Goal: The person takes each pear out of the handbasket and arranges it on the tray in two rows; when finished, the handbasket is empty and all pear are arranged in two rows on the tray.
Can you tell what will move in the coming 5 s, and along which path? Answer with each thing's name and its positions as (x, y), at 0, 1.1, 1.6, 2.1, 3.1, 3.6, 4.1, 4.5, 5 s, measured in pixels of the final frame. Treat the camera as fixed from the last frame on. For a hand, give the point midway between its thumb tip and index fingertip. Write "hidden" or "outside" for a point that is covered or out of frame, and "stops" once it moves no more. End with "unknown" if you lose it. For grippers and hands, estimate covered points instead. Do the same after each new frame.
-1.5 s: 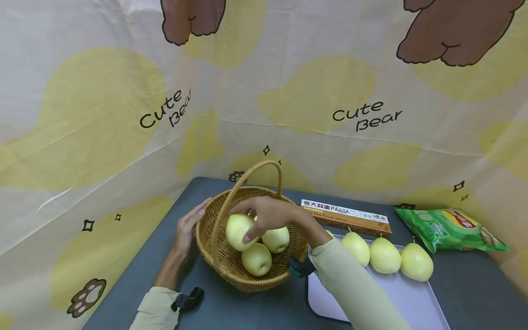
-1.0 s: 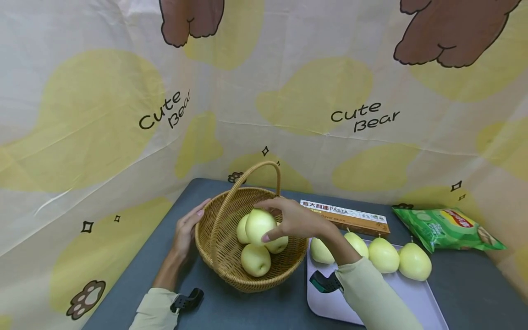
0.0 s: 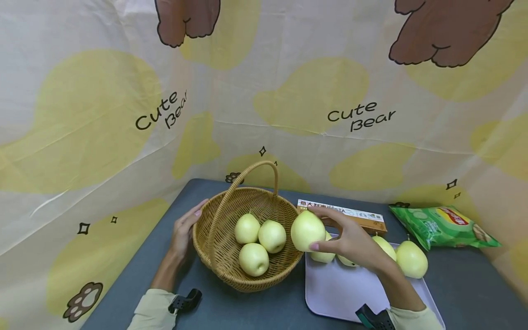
pale yellow pear: (308, 232) (329, 267) (327, 279) (325, 285) (325, 290) (329, 291) (325, 291) stops
right hand: (305, 228) (326, 261) (325, 274) (322, 279) (325, 284) (328, 284) (326, 284) (328, 284) (327, 268)

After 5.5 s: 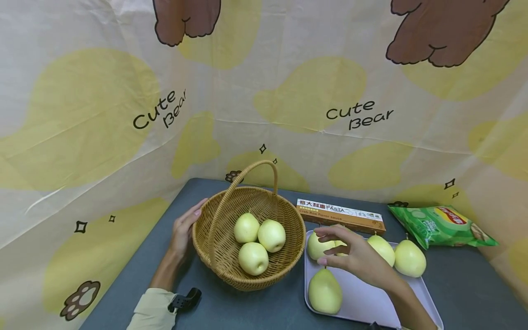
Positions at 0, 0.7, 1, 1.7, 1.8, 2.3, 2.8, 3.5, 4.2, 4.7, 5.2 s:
right hand: (313, 247) (281, 219) (269, 207) (250, 194) (248, 193) (242, 196) (240, 204) (241, 217) (238, 222) (239, 223) (237, 212)

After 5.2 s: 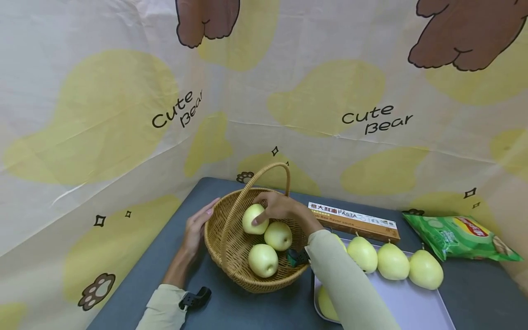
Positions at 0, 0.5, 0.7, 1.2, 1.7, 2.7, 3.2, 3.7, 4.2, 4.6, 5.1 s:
pale yellow pear: (256, 219) (260, 214) (263, 214) (275, 216) (301, 225) (346, 254) (360, 267) (370, 282) (372, 293) (372, 300) (371, 301)
right hand: (249, 213) (252, 209) (255, 208) (267, 210) (296, 218) (346, 246) (361, 259) (370, 274) (371, 285) (370, 291) (372, 293)

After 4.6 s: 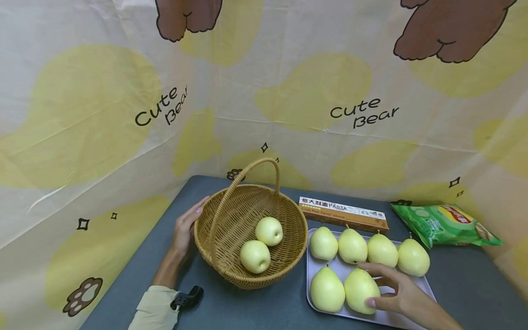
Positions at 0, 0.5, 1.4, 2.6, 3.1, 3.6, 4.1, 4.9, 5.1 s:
right hand: (361, 282) (362, 284) (364, 283) (366, 265) (343, 246) (314, 226) (292, 210) (274, 194) (271, 194)

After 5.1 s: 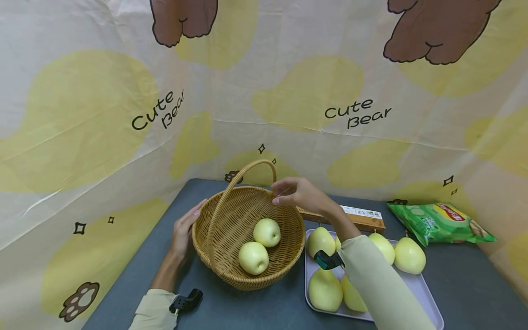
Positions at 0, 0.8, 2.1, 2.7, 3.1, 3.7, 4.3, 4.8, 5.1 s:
pale yellow pear: (266, 233) (266, 233) (266, 233) (266, 233) (266, 233) (264, 223) (270, 218) (283, 219) (296, 219)
right hand: (268, 195) (254, 198) (253, 220) (258, 228) (258, 230) (256, 221) (265, 214) (281, 214) (295, 215)

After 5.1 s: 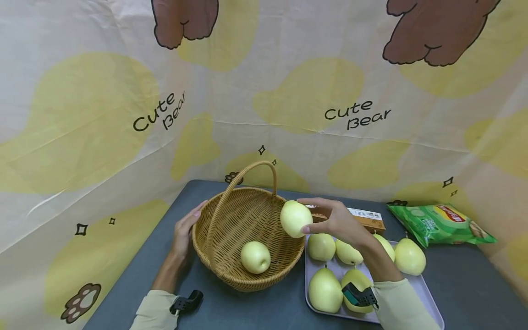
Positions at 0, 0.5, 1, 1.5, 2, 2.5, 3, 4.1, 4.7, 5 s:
pale yellow pear: (296, 219) (322, 224) (347, 240) (362, 251) (377, 262) (388, 267) (393, 278) (396, 294) stops
right hand: (296, 216) (325, 222) (350, 238) (367, 251) (383, 260) (394, 264) (398, 274) (396, 290) stops

